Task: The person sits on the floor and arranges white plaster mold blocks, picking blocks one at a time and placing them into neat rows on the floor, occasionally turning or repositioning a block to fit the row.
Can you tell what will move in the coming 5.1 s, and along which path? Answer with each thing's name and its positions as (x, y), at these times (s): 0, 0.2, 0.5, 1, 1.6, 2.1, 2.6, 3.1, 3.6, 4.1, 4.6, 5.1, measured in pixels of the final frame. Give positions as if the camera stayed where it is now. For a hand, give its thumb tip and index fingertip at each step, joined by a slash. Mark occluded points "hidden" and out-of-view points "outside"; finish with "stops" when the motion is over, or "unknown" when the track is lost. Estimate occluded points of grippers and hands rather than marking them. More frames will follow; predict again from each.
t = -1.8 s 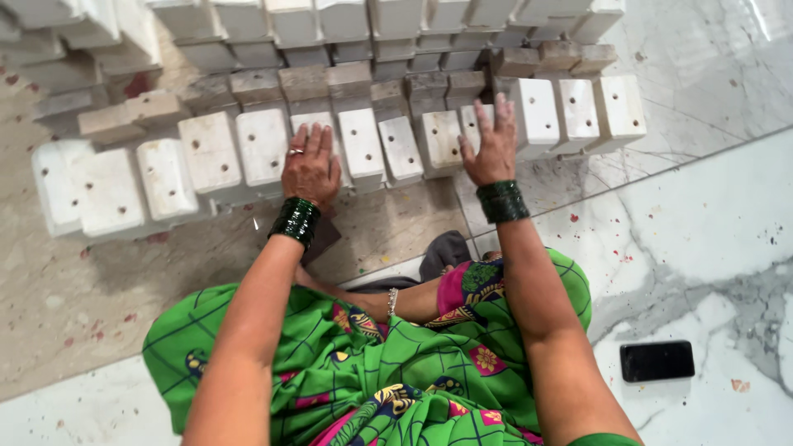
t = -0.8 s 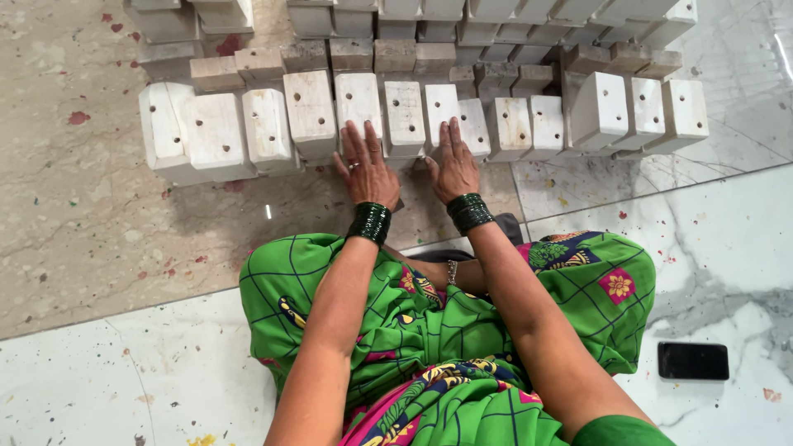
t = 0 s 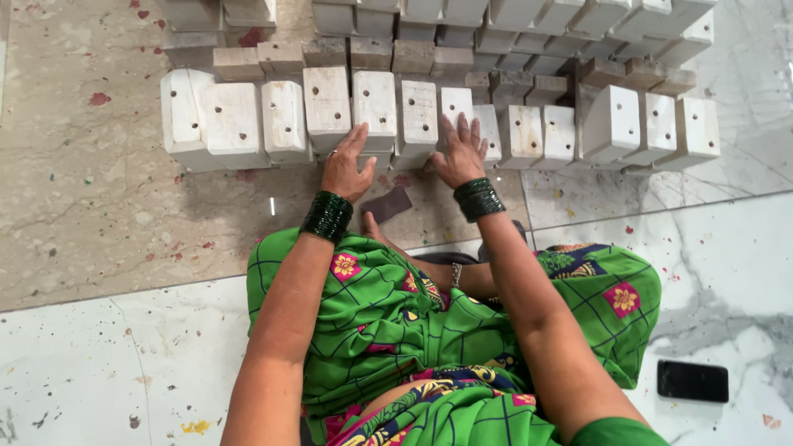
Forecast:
white mold block with pencil marks: (418, 99) (418, 99) (418, 97) (419, 133) (472, 213) (588, 108) stops
white mold block with two holes: (455, 102) (455, 102) (455, 102) (455, 102) (455, 102) (455, 102) (455, 102) (455, 102) (455, 102) (468, 139) (475, 187) (451, 211)
left hand: (373, 163)/(365, 125) (367, 159)/(360, 124) (364, 149)/(361, 124) (361, 149)/(362, 127) (353, 151)/(351, 127) (338, 162)/(321, 124) (331, 166)/(314, 127) (328, 169)/(312, 130) (343, 162)/(324, 121) (357, 151)/(333, 112) (355, 147)/(323, 106) (350, 143)/(317, 105)
right hand: (433, 155)/(444, 114) (395, 134)/(407, 100) (399, 126)/(402, 100) (399, 182)/(415, 135) (506, 246)/(506, 205) (580, 147)/(602, 110) (551, 141)/(578, 109) (563, 143)/(616, 126) (485, 143)/(521, 104) (473, 185)/(498, 139) (515, 216)/(519, 185) (501, 225)/(491, 198)

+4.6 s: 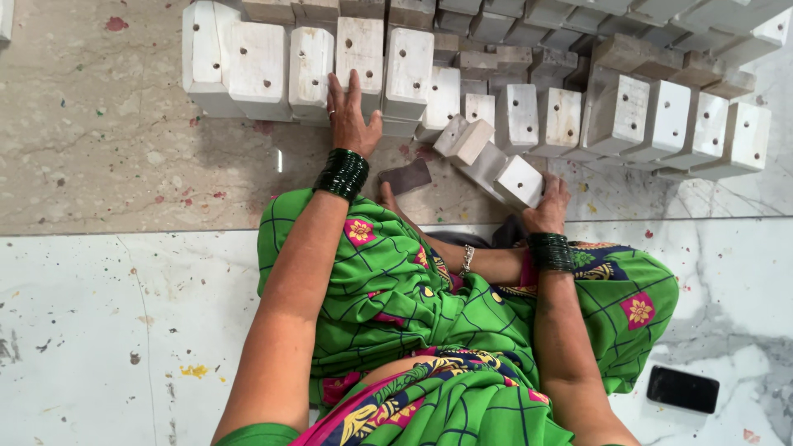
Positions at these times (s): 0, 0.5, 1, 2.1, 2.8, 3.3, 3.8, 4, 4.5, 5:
white mold block with two holes: (498, 170) (471, 190) (499, 187) stops
white mold block with two holes: (409, 55) (409, 55) (409, 55) (410, 54) (450, 126) (585, 92) stops
large stained white mold block: (359, 45) (359, 45) (359, 45) (359, 45) (359, 45) (359, 45) (359, 45) (360, 43) (358, 61) (468, 118)
left hand: (378, 111)/(351, 63) (374, 106)/(344, 60) (375, 108)/(345, 63) (357, 111)/(345, 60) (374, 114)/(348, 64) (363, 118)/(341, 67) (374, 113)/(340, 72) (374, 99)/(342, 67) (373, 106)/(341, 69) (410, 131)/(422, 125)
right hand: (532, 205)/(542, 173) (516, 212)/(511, 183) (485, 170)/(482, 141) (371, 81)/(390, 44) (476, 160)/(487, 126) (558, 130)/(581, 89) (554, 123)/(575, 88) (554, 123)/(577, 86) (544, 125)/(575, 90) (509, 160)/(477, 142)

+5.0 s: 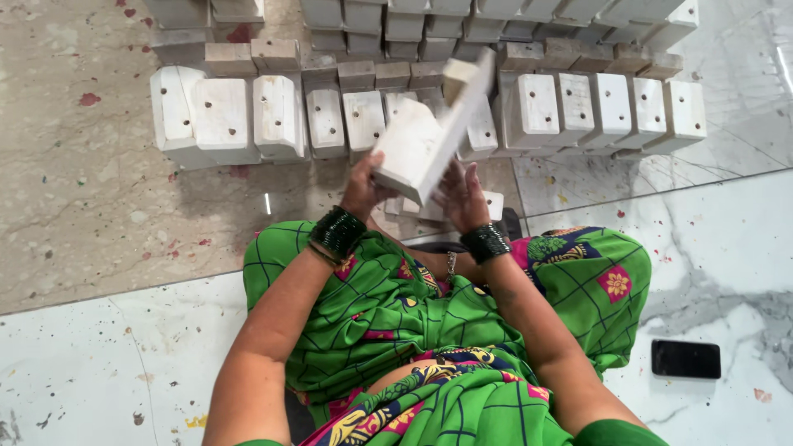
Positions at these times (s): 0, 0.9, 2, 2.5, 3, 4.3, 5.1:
large stained white mold block: (428, 134) (397, 146) (493, 98) (494, 87) stops
white mold block with brownish end: (437, 115) (437, 115) (437, 115) (437, 115) (437, 115) (455, 141) (333, 138)
left hand: (379, 154)/(390, 147) (376, 164)/(395, 166) (394, 212)/(389, 195) (391, 208)/(383, 195) (394, 204)/(387, 190) (399, 183)/(392, 172) (319, 148)/(323, 131)
right hand: (475, 166)/(443, 155) (437, 181)/(437, 151) (473, 141)/(488, 105) (466, 132)/(488, 95) (421, 168)/(424, 124) (471, 168)/(471, 144) (375, 212)/(369, 177)

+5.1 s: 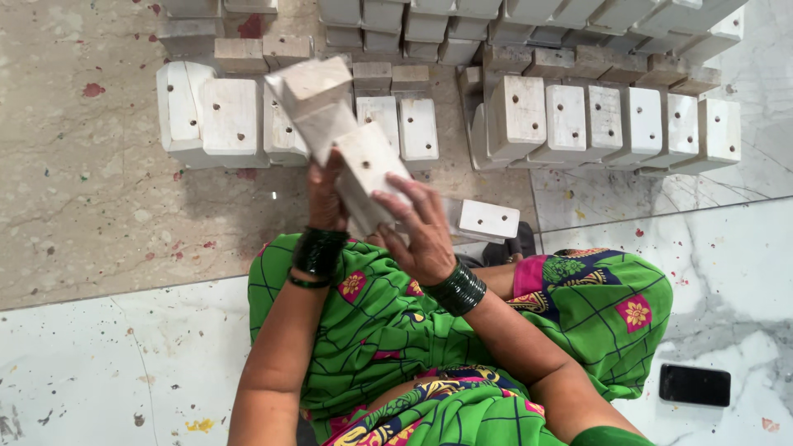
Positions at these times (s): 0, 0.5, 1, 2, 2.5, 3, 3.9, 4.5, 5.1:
white mold block with brownish end: (347, 149) (339, 153) (335, 154) (344, 153) (337, 147) (344, 148) (345, 147) (334, 145) (299, 159)
small white mold block: (416, 118) (417, 113) (418, 108) (450, 112) stops
small white mold block: (377, 111) (377, 111) (377, 111) (377, 111) (375, 105) (405, 110) stops
left hand: (331, 155)/(335, 134) (306, 152)/(331, 139) (305, 160)/(323, 147) (315, 157)/(328, 147) (307, 155)/(324, 142) (316, 154)/(330, 141) (316, 155)/(330, 142) (303, 149)/(321, 136) (318, 166)/(345, 158)
right hand: (387, 228)/(382, 192) (384, 133)/(390, 102) (394, 129)/(398, 100) (440, 134)/(434, 103) (352, 134)/(344, 104) (384, 161)/(385, 109) (408, 160)/(417, 117) (427, 209)/(427, 179) (439, 233)/(435, 193)

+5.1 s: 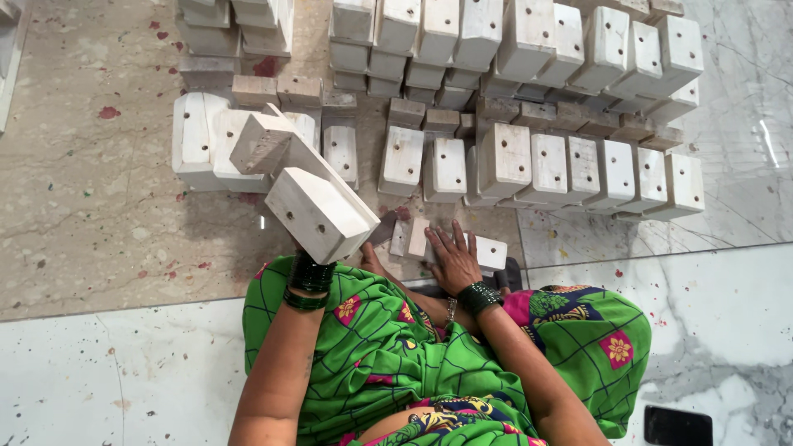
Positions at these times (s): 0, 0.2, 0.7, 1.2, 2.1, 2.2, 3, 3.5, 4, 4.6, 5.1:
white mold block with two holes: (465, 248) (465, 248) (465, 248) (465, 248) (465, 248) (465, 248) (448, 248) (440, 233) (467, 156) (468, 136) (470, 139)
white mold block with brownish end: (304, 188) (315, 192) (298, 192) (365, 199) (309, 185) (316, 186) (306, 180) (315, 179) (316, 181) (320, 182) (324, 185)
left hand: (320, 196)/(346, 191) (332, 200)/(358, 197) (322, 200)/(351, 204) (345, 186)/(365, 199) (326, 191)/(342, 190) (332, 191)/(346, 189) (310, 180)/(316, 169) (312, 182)/(312, 171) (327, 186)/(319, 172) (338, 195)/(327, 179) (339, 196)/(332, 182)
right hand: (430, 268)/(428, 230) (430, 266)/(429, 228) (434, 266)/(429, 230) (433, 264)/(429, 228) (381, 228)/(381, 194) (376, 232)/(377, 201) (445, 274)/(449, 222) (452, 259)/(467, 216) (445, 181)/(464, 145) (452, 176)/(460, 136) (369, 203)/(376, 161)

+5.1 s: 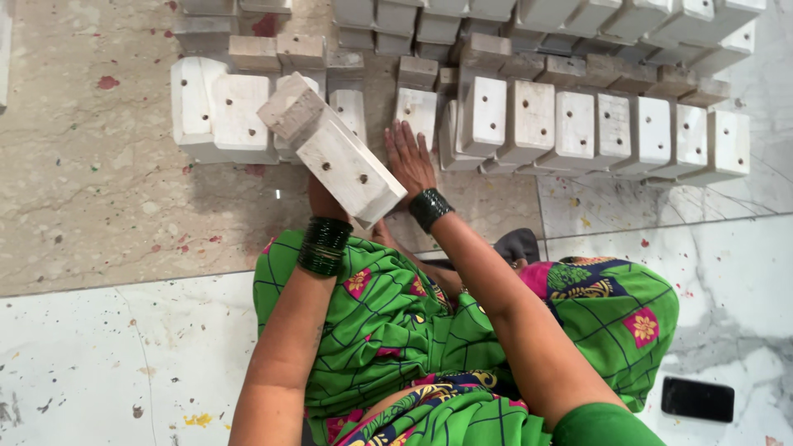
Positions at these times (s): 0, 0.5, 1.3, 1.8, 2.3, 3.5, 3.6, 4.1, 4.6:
white mold block with brownish end: (332, 152) (339, 158) (352, 146) (358, 148) (376, 151) (446, 90) (447, 90) (444, 94) (440, 97)
left hand: (348, 164)/(341, 149) (341, 169)/(341, 156) (328, 148)/(346, 146) (333, 142)/(348, 151) (352, 142)/(361, 156) (405, 173)/(401, 176) (406, 174)/(401, 174) (406, 182)/(398, 186) (359, 145)/(334, 116)
right hand: (380, 171)/(386, 126) (413, 166)/(408, 148) (454, 144)/(464, 113) (463, 129)/(475, 86) (431, 162)/(453, 116) (426, 121)/(433, 86) (423, 122)/(432, 87) (427, 135)/(435, 92) (419, 146)/(428, 100)

